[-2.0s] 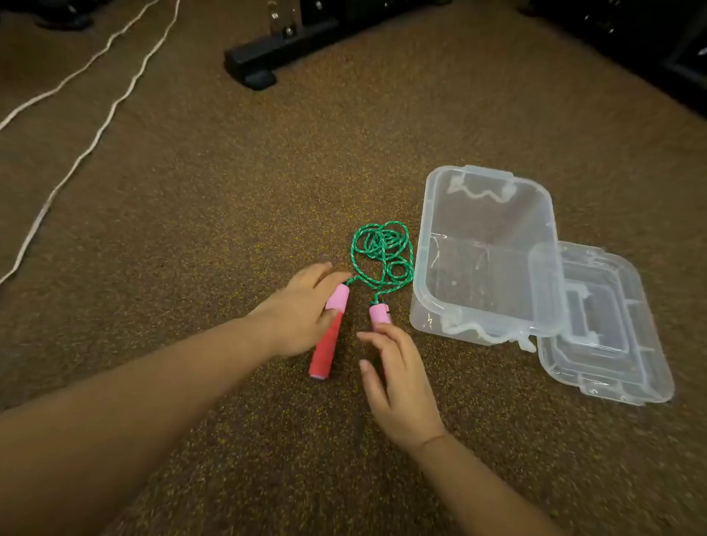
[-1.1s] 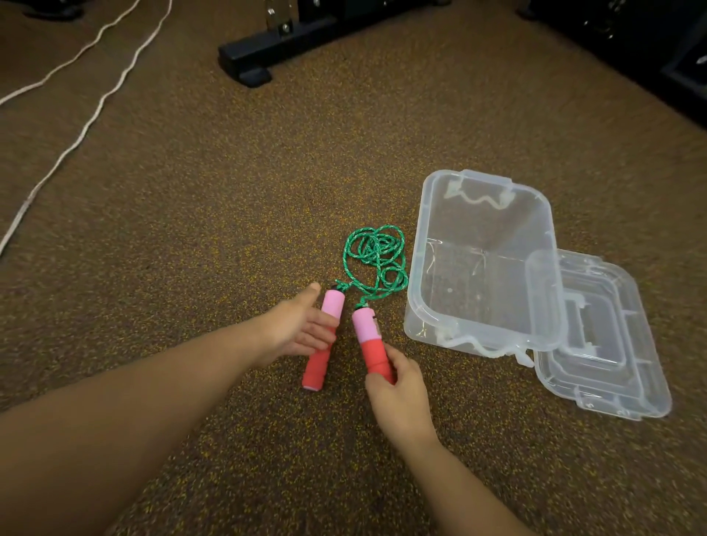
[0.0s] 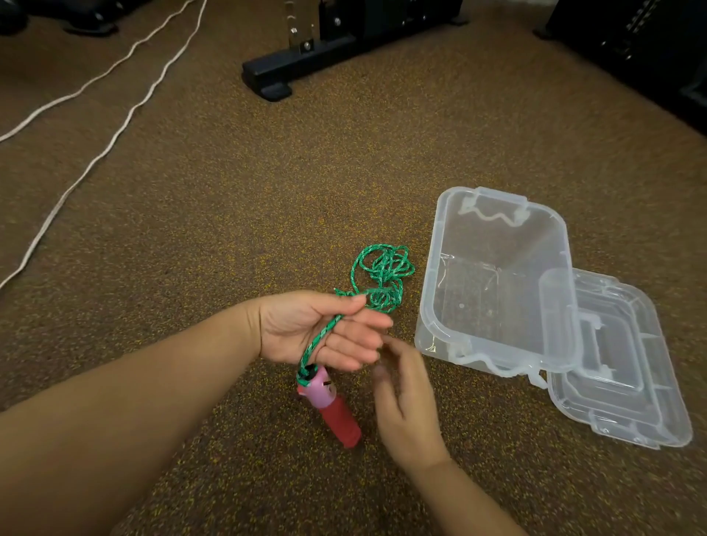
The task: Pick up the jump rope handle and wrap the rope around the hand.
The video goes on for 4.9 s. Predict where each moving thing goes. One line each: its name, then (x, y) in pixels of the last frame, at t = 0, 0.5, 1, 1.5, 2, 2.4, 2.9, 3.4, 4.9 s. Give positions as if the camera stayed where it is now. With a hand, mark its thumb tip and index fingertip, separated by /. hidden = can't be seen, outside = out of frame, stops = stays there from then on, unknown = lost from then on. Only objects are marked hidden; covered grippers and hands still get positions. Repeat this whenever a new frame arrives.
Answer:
green jump rope with red and pink handles: (340, 326) (326, 320) (324, 319) (309, 329) (323, 334) (331, 320) (326, 305) (321, 315) (328, 284)
left hand: (370, 305)/(392, 326) (348, 292)/(374, 321) (317, 232)/(360, 249) (319, 227)/(339, 316) (361, 273)/(385, 359) (353, 253)/(385, 273) (325, 209)/(370, 239) (331, 218)/(357, 318) (287, 169)/(361, 223)
right hand: (375, 367)/(375, 333) (345, 334)/(331, 335) (310, 379)/(324, 397) (342, 282)/(334, 289) (368, 275)/(364, 292) (342, 336)/(335, 355) (312, 332)/(310, 346) (357, 272)/(354, 281) (330, 312)/(332, 330)

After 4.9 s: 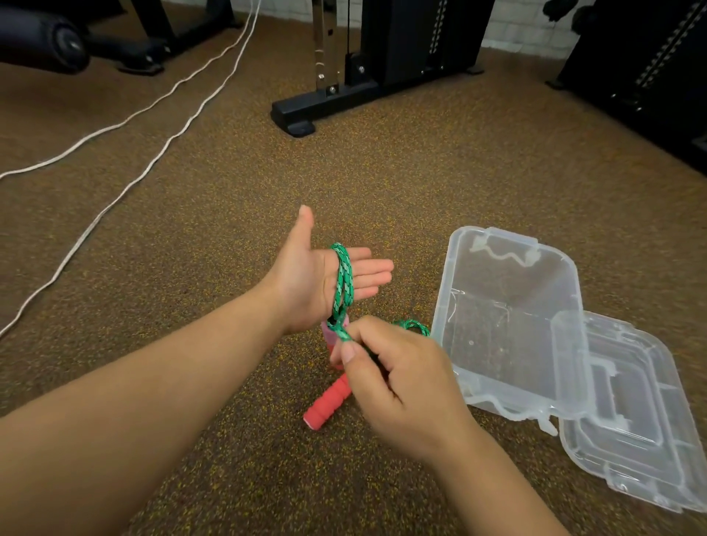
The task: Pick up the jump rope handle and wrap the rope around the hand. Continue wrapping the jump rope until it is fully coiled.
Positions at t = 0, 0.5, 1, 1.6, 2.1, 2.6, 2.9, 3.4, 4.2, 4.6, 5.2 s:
green jump rope with red and pink handles: (340, 315) (331, 352) (329, 365) (331, 326) (337, 349) (341, 364) (348, 335) (346, 314) (325, 358) (329, 329) (325, 307)
left hand: (310, 206)/(375, 258) (348, 249)/(386, 361) (373, 296)/(394, 332) (327, 228)/(379, 270) (358, 245)/(359, 347) (397, 310)/(415, 362) (380, 252)/(400, 296) (312, 199)/(389, 253) (385, 305)/(373, 342) (355, 223)/(344, 258) (330, 193)/(324, 219)
right hand: (343, 344)/(343, 362) (368, 287)/(369, 299) (368, 321)/(353, 340) (331, 359)/(337, 376) (373, 298)/(373, 315) (390, 317)/(378, 338) (384, 333)/(370, 353) (356, 356)/(355, 375) (389, 294)/(374, 315) (363, 337)/(350, 323) (376, 356)/(388, 355)

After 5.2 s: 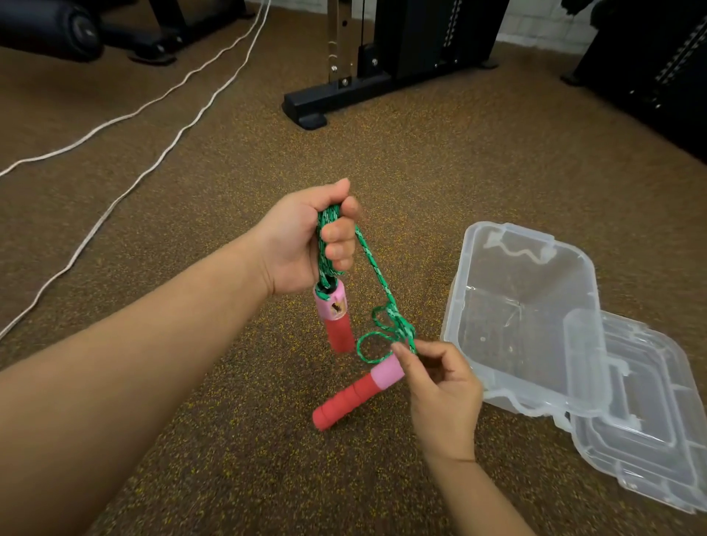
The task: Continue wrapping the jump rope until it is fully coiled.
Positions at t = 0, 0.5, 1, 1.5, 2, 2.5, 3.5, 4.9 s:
green jump rope with red and pink handles: (345, 298) (348, 314) (346, 320) (348, 300) (352, 343) (358, 328) (346, 331) (355, 339)
left hand: (352, 183)/(348, 209) (376, 207)/(365, 234) (388, 228)/(379, 252) (351, 204)/(398, 258) (410, 293)/(391, 354) (394, 245)/(371, 268) (387, 236)/(366, 254) (406, 315)/(385, 343)
right hand: (393, 348)/(405, 348) (360, 360)/(392, 321) (387, 307)/(366, 303) (362, 334)/(365, 347) (413, 282)/(412, 304) (398, 330)/(390, 301) (378, 349)/(403, 310) (408, 288)/(400, 315)

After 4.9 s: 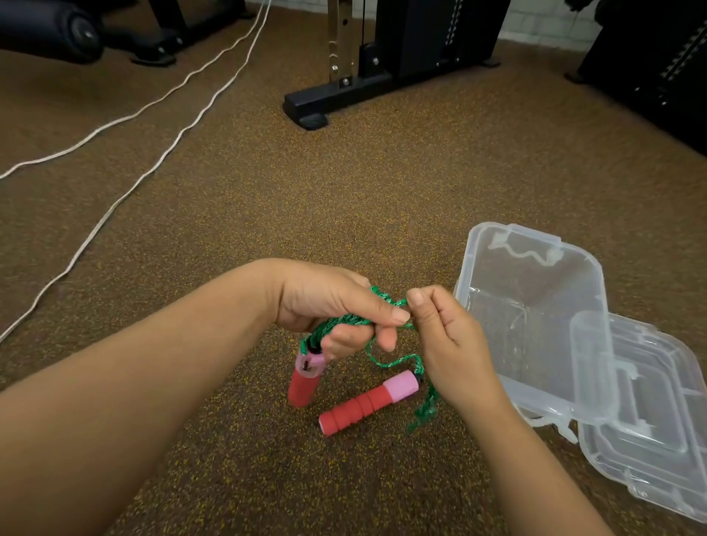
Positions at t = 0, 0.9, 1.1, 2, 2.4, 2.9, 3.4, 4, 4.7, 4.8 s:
green jump rope with red and pink handles: (356, 345) (360, 334) (360, 332) (353, 323) (347, 325) (346, 316) (352, 329) (344, 298) (343, 320) (344, 333)
left hand: (408, 321)/(388, 350) (412, 288)/(374, 319) (420, 274)/(381, 331) (383, 244)/(355, 280) (376, 240)/(347, 277) (349, 233)/(329, 259) (389, 241)/(370, 277) (349, 207)/(364, 215) (388, 252)/(388, 271) (394, 271)/(387, 289)
right hand: (410, 292)/(403, 320) (405, 314)/(397, 339) (407, 312)/(395, 338) (443, 281)/(450, 242) (411, 294)/(396, 297) (547, 292)/(546, 280) (382, 308)/(384, 258) (400, 333)/(379, 342) (398, 307)/(403, 271) (402, 295)/(408, 253)

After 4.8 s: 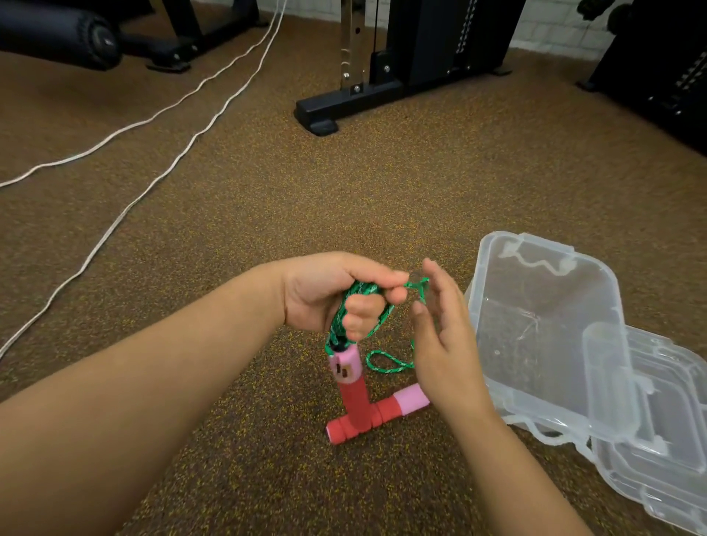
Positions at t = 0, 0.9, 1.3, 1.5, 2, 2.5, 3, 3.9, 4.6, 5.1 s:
green jump rope with red and pink handles: (356, 340) (346, 298) (366, 319) (361, 326) (364, 300) (369, 333) (370, 294) (366, 339) (364, 319) (367, 297)
left hand: (408, 279)/(400, 298) (355, 197)/(360, 209) (405, 244)/(407, 264) (410, 248)/(410, 271) (361, 211)/(390, 259) (421, 300)/(424, 345) (383, 217)/(414, 237) (420, 299)/(403, 323) (394, 227)/(379, 254) (357, 208)/(406, 258)
right hand: (414, 303)/(420, 261) (409, 343)/(409, 336) (396, 314)/(422, 254) (408, 289)/(389, 271) (375, 312)/(358, 325) (435, 270)/(424, 302) (370, 337)/(363, 356) (458, 274)/(435, 307) (430, 307)/(405, 321) (367, 325)/(372, 349)

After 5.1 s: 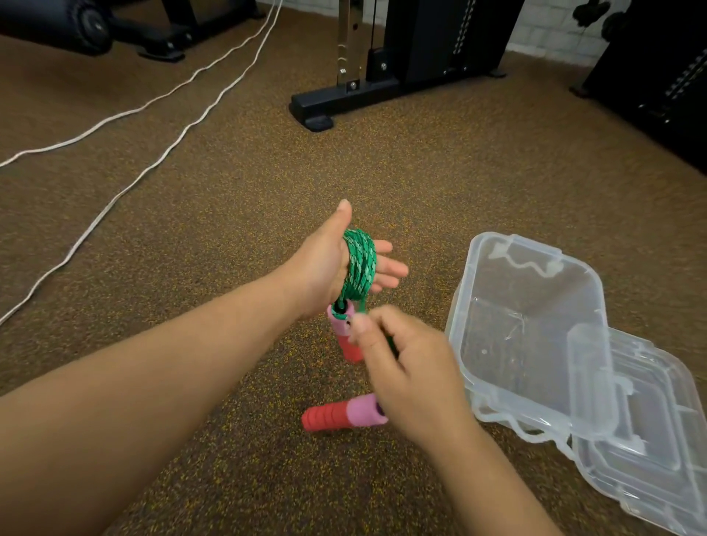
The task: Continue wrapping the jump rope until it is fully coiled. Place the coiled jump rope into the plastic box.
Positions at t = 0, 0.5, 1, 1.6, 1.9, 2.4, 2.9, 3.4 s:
green jump rope with red and pink handles: (356, 293) (365, 311) (356, 293) (366, 286) (372, 278) (409, 290) (403, 322) (423, 284)
left hand: (348, 204)/(396, 255) (418, 268)/(401, 321) (364, 205)/(368, 230) (384, 229)/(401, 222) (399, 227)/(415, 221) (474, 227)/(420, 269) (421, 356)/(443, 347) (430, 249)/(441, 245)
right hand: (355, 321)/(359, 345) (437, 249)/(420, 273) (391, 291)/(377, 311) (375, 329)/(371, 314) (372, 326)/(374, 297) (440, 267)/(415, 232) (411, 333)/(409, 280) (421, 296)/(443, 237)

